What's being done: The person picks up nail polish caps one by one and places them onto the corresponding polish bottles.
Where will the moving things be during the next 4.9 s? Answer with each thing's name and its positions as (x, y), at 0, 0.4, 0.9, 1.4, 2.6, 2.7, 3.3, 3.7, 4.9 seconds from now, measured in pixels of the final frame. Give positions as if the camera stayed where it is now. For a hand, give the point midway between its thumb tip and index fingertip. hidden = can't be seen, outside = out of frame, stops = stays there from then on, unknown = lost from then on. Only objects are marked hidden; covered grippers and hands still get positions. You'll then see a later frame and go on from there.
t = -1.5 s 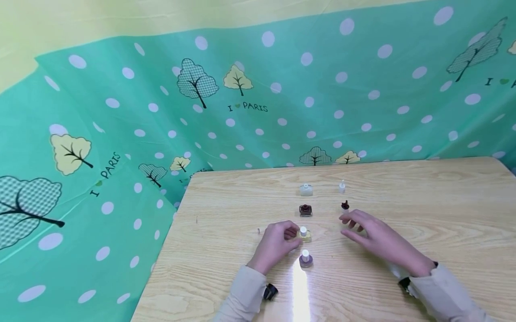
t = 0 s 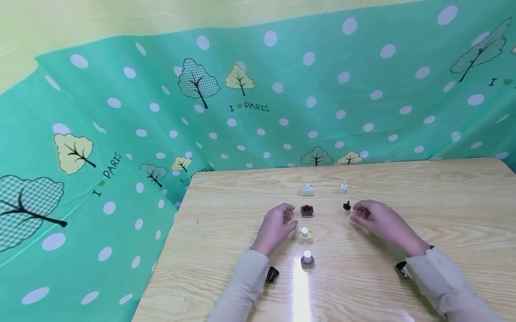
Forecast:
white cap with dark red brush: (347, 207) (347, 207) (347, 208) (347, 208) (346, 204) (345, 204) (339, 205) (335, 206) (326, 211)
left hand: (294, 217) (297, 216) (301, 214) (304, 214) (297, 211) (297, 211) (300, 212) (302, 213) (308, 217)
right hand: (351, 217) (348, 214) (345, 214) (343, 213) (344, 209) (344, 208) (338, 209) (334, 210) (325, 216)

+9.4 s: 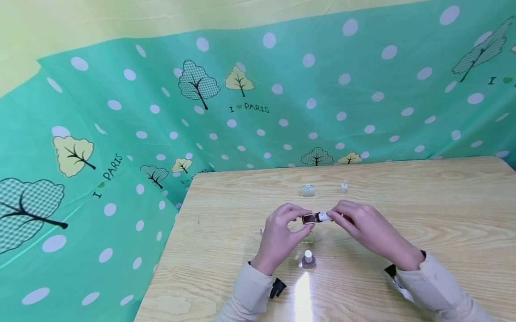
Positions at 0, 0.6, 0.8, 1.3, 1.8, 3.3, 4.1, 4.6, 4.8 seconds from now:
dark red nail polish bottle: (310, 218) (306, 217) (305, 217) (307, 218) (304, 217) (309, 215) (307, 210) stops
white cap with dark red brush: (324, 216) (321, 215) (321, 214) (323, 215) (320, 215) (321, 214) (319, 208) (311, 206) (308, 205)
left hand: (310, 221) (307, 220) (307, 221) (308, 221) (305, 220) (311, 218) (308, 213) (302, 211) (300, 212)
right hand: (328, 218) (324, 219) (324, 219) (322, 219) (319, 219) (324, 218) (322, 210) (328, 209) (330, 209)

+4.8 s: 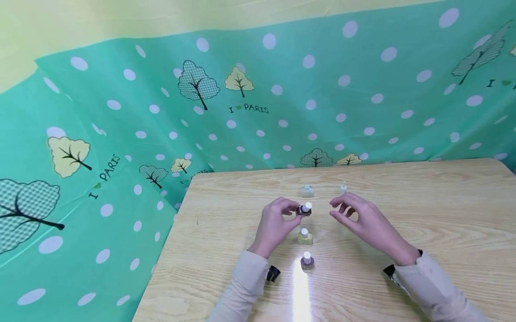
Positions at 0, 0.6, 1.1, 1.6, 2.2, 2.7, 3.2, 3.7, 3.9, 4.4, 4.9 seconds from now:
left hand: (299, 213) (295, 218) (298, 220) (298, 220) (292, 211) (295, 199) (300, 194) (302, 194) (304, 194) (303, 196) (298, 192)
right hand: (329, 212) (334, 213) (339, 213) (340, 214) (344, 209) (348, 198) (345, 195) (341, 194) (340, 194) (341, 195) (344, 192)

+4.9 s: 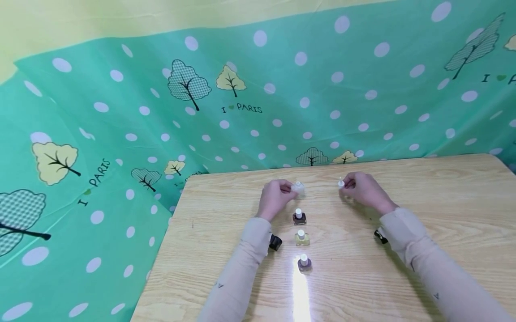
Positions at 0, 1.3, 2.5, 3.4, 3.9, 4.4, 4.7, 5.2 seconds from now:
clear nail polish bottle: (298, 189) (293, 194) (295, 205) (299, 209) (300, 211) stops
white cap with clear brush: (342, 184) (333, 191) (323, 203) (317, 207) (316, 207) (314, 208) (314, 208) (316, 212)
left hand: (294, 192) (290, 196) (294, 208) (300, 211) (303, 211) stops
right hand: (340, 191) (333, 195) (323, 207) (317, 209) (318, 212) (321, 212) (314, 209) (318, 214)

